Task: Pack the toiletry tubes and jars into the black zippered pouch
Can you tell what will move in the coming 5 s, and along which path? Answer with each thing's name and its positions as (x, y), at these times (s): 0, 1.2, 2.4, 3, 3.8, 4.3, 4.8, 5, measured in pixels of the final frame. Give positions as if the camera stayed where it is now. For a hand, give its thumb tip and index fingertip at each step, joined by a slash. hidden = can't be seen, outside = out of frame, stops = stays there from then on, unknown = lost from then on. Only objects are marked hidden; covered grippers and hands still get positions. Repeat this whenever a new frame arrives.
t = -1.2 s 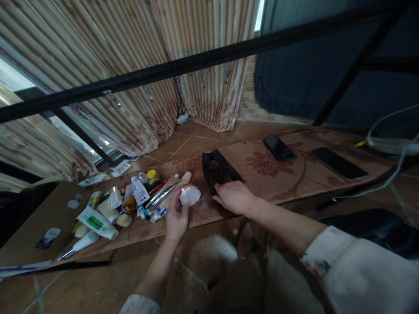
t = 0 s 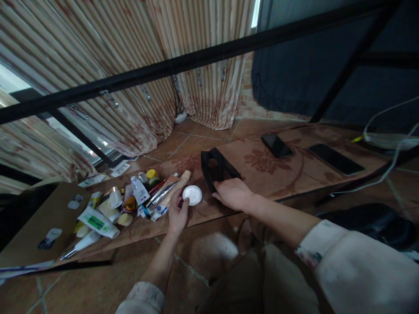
round jar with pink lid: (192, 195) (193, 195) (191, 194) (195, 195) (188, 180) (188, 192) (178, 184) (180, 180)
left hand: (188, 198)/(182, 189) (196, 203)/(187, 190) (188, 197)/(184, 188) (197, 200)/(191, 187) (189, 188)/(179, 175) (188, 194)/(182, 184) (172, 188)/(178, 187) (173, 183)/(178, 181)

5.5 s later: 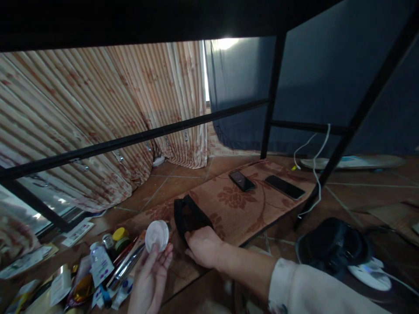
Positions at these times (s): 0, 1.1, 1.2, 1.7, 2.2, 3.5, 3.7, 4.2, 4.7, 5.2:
round jar with pink lid: (157, 236) (162, 233) (165, 233) (172, 228) (181, 218) (182, 220) (183, 219) (184, 219) stops
black zippered pouch: (191, 220) (183, 211) (183, 211) (183, 211) (183, 211) (194, 249) (195, 248) (194, 245) (195, 243) (194, 242)
left hand: (161, 245)/(158, 239) (165, 241)/(151, 228) (169, 242)/(154, 229) (165, 243)/(169, 232) (181, 236)/(171, 225) (191, 250)/(186, 233) (190, 251)/(183, 232) (188, 254)/(188, 234) (192, 247)/(185, 234) (194, 247)/(187, 235)
right hand: (186, 252)/(190, 243) (176, 237)/(174, 220) (175, 239)/(175, 219) (178, 221)/(175, 218) (184, 217)/(186, 203) (185, 218)/(187, 207) (184, 219)/(186, 207) (186, 218)/(188, 205) stops

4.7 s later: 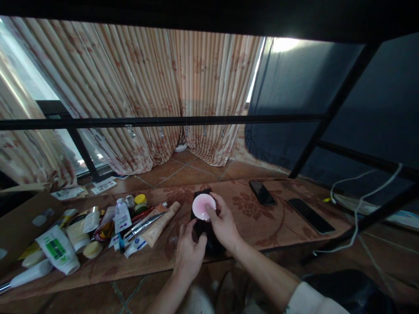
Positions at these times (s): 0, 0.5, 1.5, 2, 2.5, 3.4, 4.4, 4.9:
black zippered pouch: (208, 231) (207, 229) (204, 226) (203, 226) (204, 224) (204, 224) (204, 224) (212, 218)
left hand: (203, 234)/(198, 220) (205, 234)/(201, 221) (204, 235)/(202, 221) (204, 234)/(203, 221) (181, 239)/(182, 229) (198, 285)/(201, 274) (210, 257)/(204, 241) (209, 252)/(212, 251)
right hand: (208, 206)/(209, 195) (208, 208)/(209, 195) (207, 210)/(208, 197) (206, 212)/(207, 199) (207, 213)/(207, 201) (208, 214)/(208, 202) (208, 214)/(207, 204) (209, 214)/(209, 206)

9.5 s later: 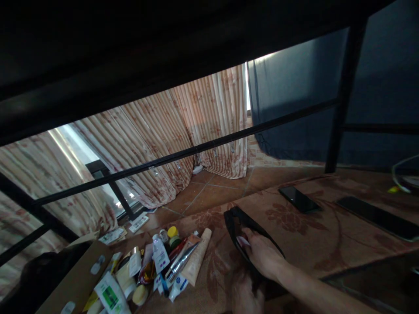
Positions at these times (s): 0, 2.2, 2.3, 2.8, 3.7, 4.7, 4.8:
black zippered pouch: (249, 241) hidden hidden (251, 245) (249, 242) (244, 248) (244, 249)
right hand: (249, 245)/(242, 233) (242, 239)/(243, 236) (242, 240)/(243, 235) (243, 241)/(244, 236) (242, 240)/(244, 233) (244, 239)/(237, 229) (246, 239)/(239, 230)

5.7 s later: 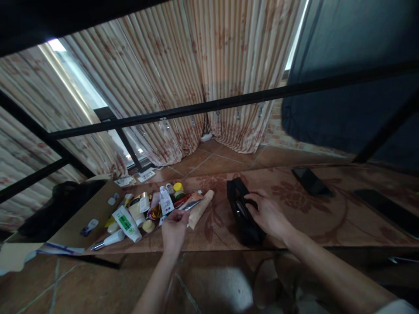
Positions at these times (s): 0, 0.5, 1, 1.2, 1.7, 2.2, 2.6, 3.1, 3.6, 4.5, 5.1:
shiny silver tube: (188, 205) (189, 203) (208, 210) (215, 209) (216, 209) (216, 208) (216, 210) (215, 212) (213, 207) (220, 205) (217, 211)
left hand: (189, 212)/(189, 214) (187, 211)/(184, 204) (209, 219)/(207, 215) (220, 223)/(215, 220) (223, 219)/(218, 216) (219, 218)/(218, 217) (219, 219)/(218, 219) (217, 219)/(217, 217) (217, 216)/(217, 214) (224, 220)/(220, 214) (203, 218)/(199, 207)
right hand: (250, 205)/(245, 199) (250, 205)/(244, 199) (250, 205)/(244, 200) (250, 205)/(243, 200) (253, 205)/(243, 203) (250, 209)/(243, 209) (249, 211)/(243, 214) (251, 215)/(245, 210) (245, 219)/(248, 205) stops

